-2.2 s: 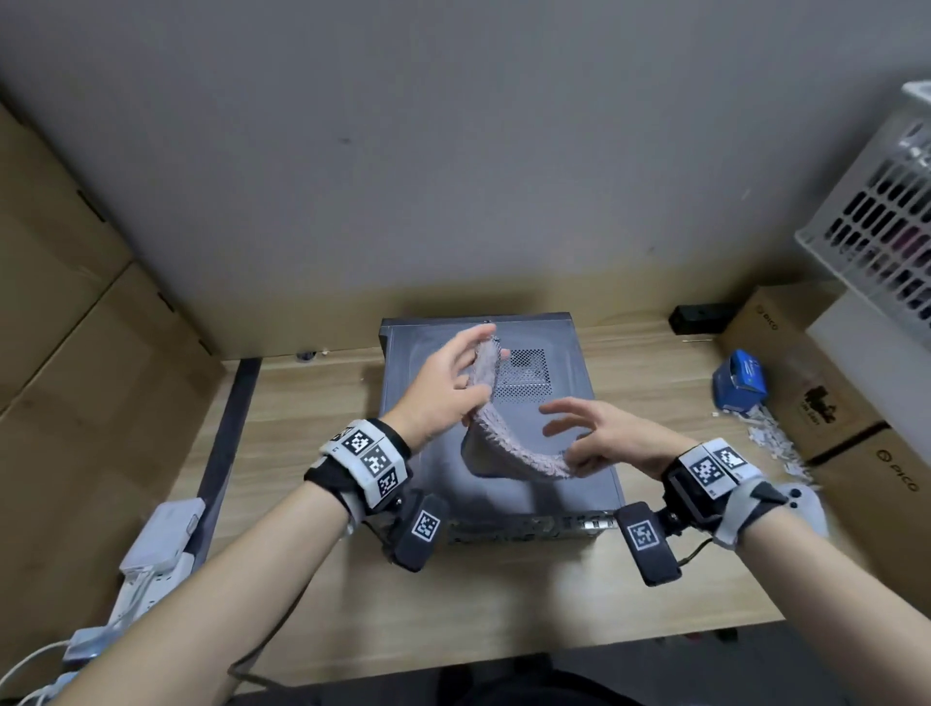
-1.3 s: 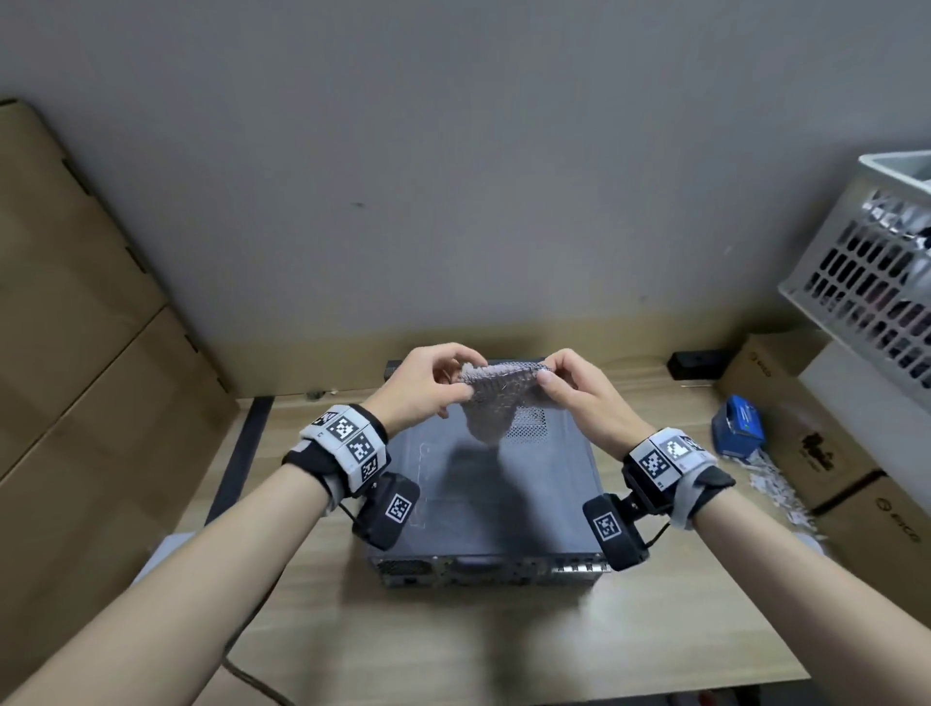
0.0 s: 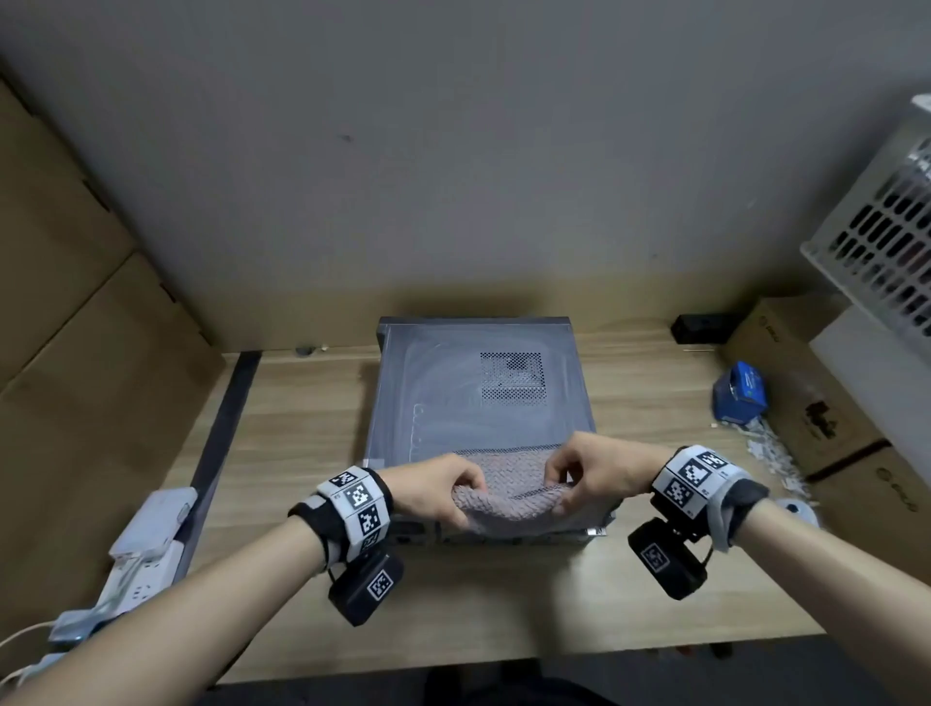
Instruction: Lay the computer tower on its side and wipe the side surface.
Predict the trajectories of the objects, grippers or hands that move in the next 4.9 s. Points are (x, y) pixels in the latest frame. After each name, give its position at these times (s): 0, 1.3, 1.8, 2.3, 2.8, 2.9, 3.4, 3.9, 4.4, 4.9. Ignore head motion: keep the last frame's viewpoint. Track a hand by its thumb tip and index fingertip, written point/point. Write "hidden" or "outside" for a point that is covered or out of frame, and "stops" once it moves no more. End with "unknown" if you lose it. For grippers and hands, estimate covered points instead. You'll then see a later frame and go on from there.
grey knitted cleaning cloth: (512, 489) (517, 488) (493, 486) (446, 484) (463, 469) (464, 454) (584, 444) (564, 470) (569, 472) (426, 474)
left hand: (465, 525)/(481, 501) (448, 548)/(466, 492) (453, 525)/(461, 501) (384, 483)/(398, 470) (374, 458)/(387, 443) (375, 450)/(387, 434) (403, 459)/(376, 419) (379, 469)/(358, 440) (360, 473)/(370, 484) (339, 462)/(359, 470)
right hand: (554, 512)/(560, 499) (592, 528)/(579, 504) (559, 474)/(549, 466) (444, 502)/(431, 453) (468, 493)/(455, 475) (483, 449)/(469, 457) (586, 466)/(574, 457) (563, 476)/(574, 463) (547, 482)/(565, 449) (400, 487)/(420, 449)

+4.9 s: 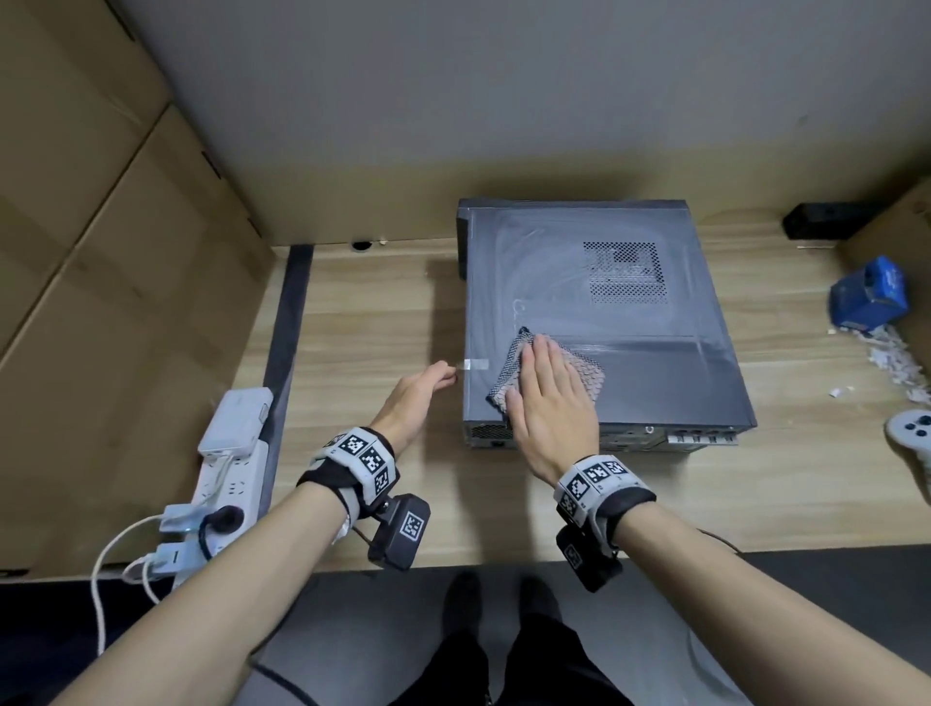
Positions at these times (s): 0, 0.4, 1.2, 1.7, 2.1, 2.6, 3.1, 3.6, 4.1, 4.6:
grey knitted cleaning cloth: (543, 376) (490, 366) (655, 384) (705, 367) (692, 333) (541, 324) (499, 345) (490, 294) (497, 230) (535, 301)
left hand: (444, 361)/(459, 371) (415, 390)/(428, 405) (504, 367)/(460, 367) (517, 374)/(466, 370) (516, 371)/(459, 364) (452, 358)/(437, 372) (435, 335)/(430, 334) (431, 312)/(433, 310) (466, 313)/(459, 304) (493, 314)/(451, 267)
right hand: (515, 389)/(531, 349) (457, 394)/(468, 351) (645, 404)/(646, 360) (691, 381)/(704, 345) (668, 341)/(688, 310) (512, 345)/(523, 302) (482, 380)/(470, 335) (483, 315)/(463, 282) (479, 247)/(474, 222) (520, 333)/(511, 289)

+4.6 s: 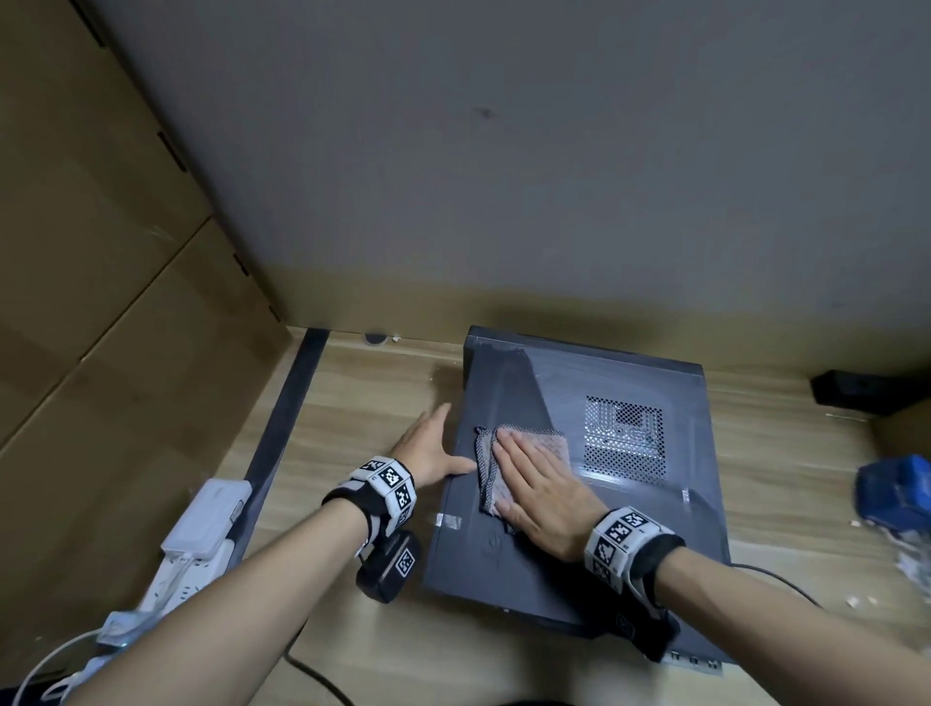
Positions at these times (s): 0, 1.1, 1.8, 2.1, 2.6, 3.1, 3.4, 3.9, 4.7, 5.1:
grey knitted cleaning cloth: (521, 463) (546, 400) (647, 502) (675, 460) (665, 386) (587, 372) (520, 360) (658, 389) (596, 375) (672, 381)
left hand: (476, 465)/(446, 401) (494, 465)/(492, 372) (555, 471)/(555, 381) (552, 469)/(553, 379) (549, 468)/(544, 378) (516, 398)/(504, 354) (460, 388)/(446, 358) (502, 408)/(471, 360) (508, 420)/(489, 361) (508, 419)/(489, 362)
right hand: (498, 498)/(499, 442) (520, 419)/(532, 377) (627, 515)/(641, 469) (668, 470)/(684, 437) (656, 397)/(679, 368) (553, 383)/(575, 350) (489, 375)/(505, 339) (636, 404)/(658, 373) (568, 384)/(582, 350) (651, 389)/(670, 362)

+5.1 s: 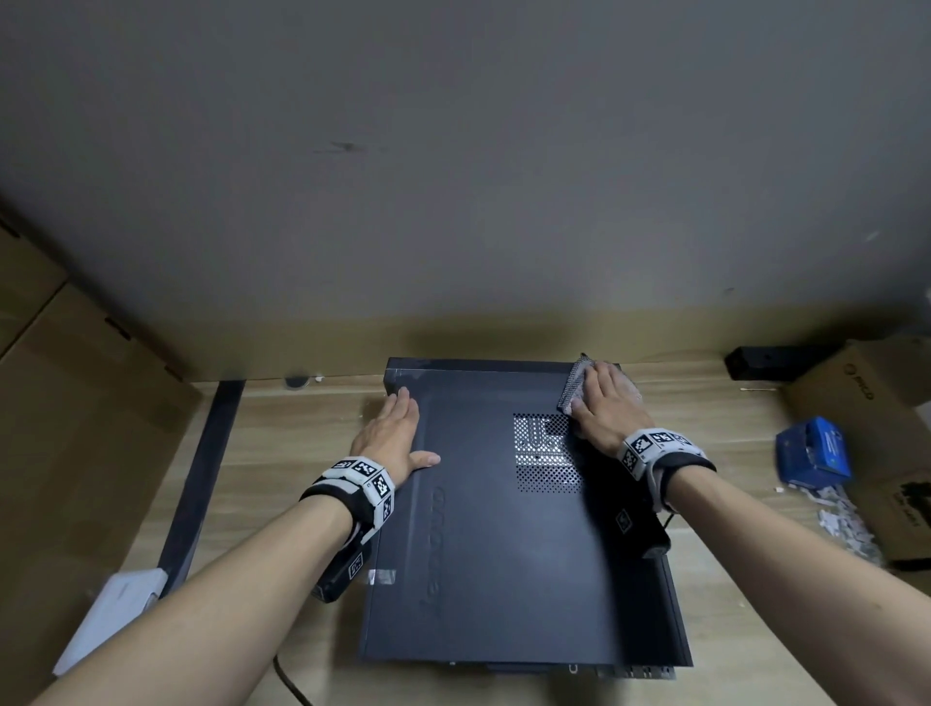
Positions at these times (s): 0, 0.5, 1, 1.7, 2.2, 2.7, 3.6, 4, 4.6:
grey knitted cleaning cloth: (594, 386) (553, 381) (591, 382) (418, 370) (414, 448) (414, 527) (425, 381) (416, 395) (413, 385)
left hand: (436, 452)/(410, 394) (437, 450)/(411, 393) (436, 452)/(411, 393) (346, 430)/(338, 394) (339, 480)/(338, 457) (361, 539)/(369, 503) (404, 498)/(398, 434) stops
right hand: (575, 397)/(590, 366) (528, 395)/(540, 358) (556, 394)/(577, 362) (376, 390)/(385, 351) (360, 488)/(357, 465) (370, 566)/(365, 509) (404, 401)/(400, 366) (420, 393)/(407, 364) (393, 403)/(381, 375)

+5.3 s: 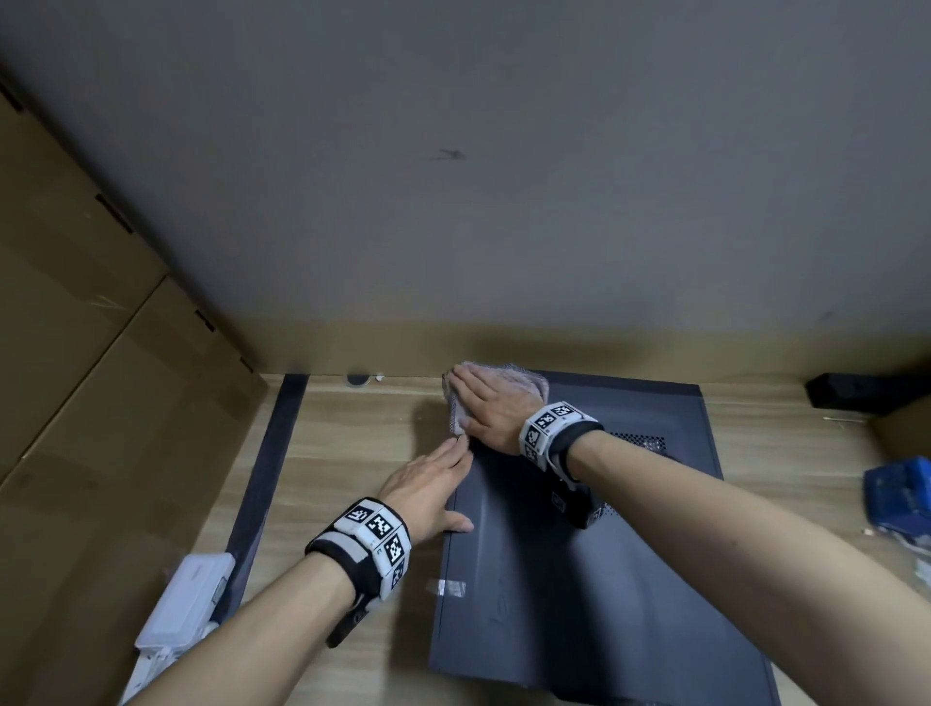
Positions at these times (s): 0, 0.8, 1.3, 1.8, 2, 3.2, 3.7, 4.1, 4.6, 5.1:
grey knitted cleaning cloth: (495, 393) (669, 411) (674, 438) (635, 597) (615, 644) (416, 539) (387, 444) (453, 415) (442, 405) (446, 411)
left hand: (477, 516)/(474, 441) (504, 433)/(492, 398) (478, 477)/(462, 429) (469, 566)/(447, 506) (464, 590)/(447, 524) (415, 519)/(422, 515) (388, 434)/(397, 433) (456, 425)/(461, 428) (455, 400)/(465, 404) (451, 409)/(460, 409)
right hand: (464, 414)/(463, 372) (658, 427)/(676, 391) (639, 451)/(663, 411) (600, 619)/(606, 550) (596, 662)/(573, 606) (442, 502)/(420, 488) (499, 390)/(498, 364) (478, 399)/(495, 360) stops

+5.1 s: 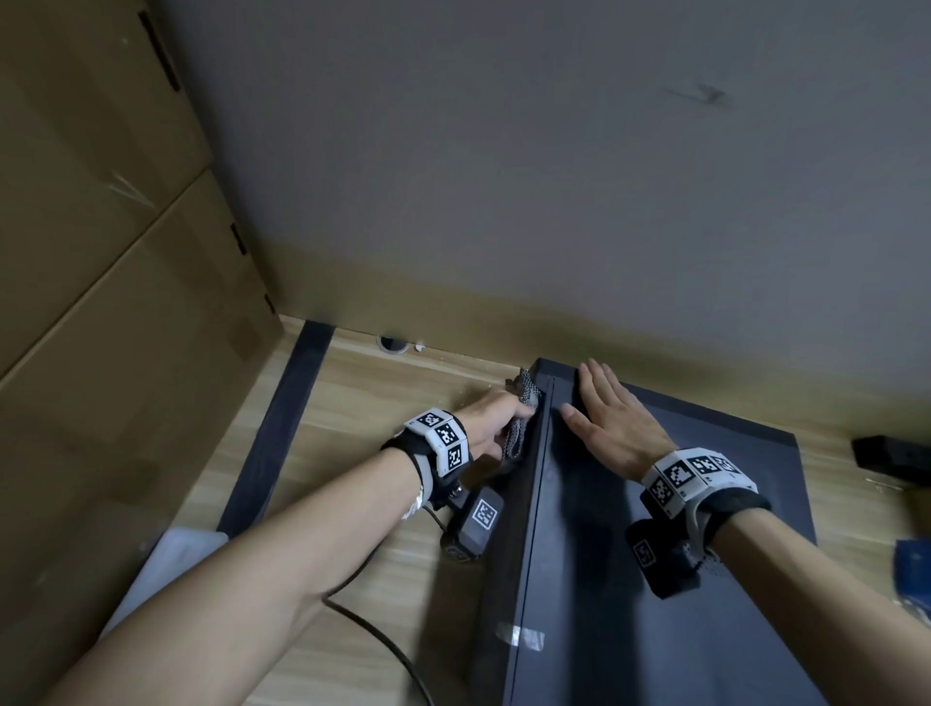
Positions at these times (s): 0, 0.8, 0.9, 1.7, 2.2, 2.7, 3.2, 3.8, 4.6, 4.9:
grey knitted cleaning cloth: (519, 412) (519, 431) (529, 416) (507, 442) (518, 444) (525, 416) (490, 501) (515, 484) (533, 433) (518, 501)
left hand: (532, 414)/(533, 412) (526, 433)/(518, 424) (539, 414)/(532, 410) (512, 424)/(499, 426) (524, 443)/(524, 437) (530, 421)/(524, 418) (492, 492)/(480, 485) (520, 495)/(533, 484) (539, 433)/(557, 428) (521, 498)/(523, 481)
right hand: (564, 405)/(583, 364) (568, 409)/(585, 367) (568, 408)/(585, 366) (567, 409)/(585, 366) (566, 408)/(585, 365) (566, 408)/(585, 367) (566, 408)/(585, 365) (554, 444)/(564, 396) stops

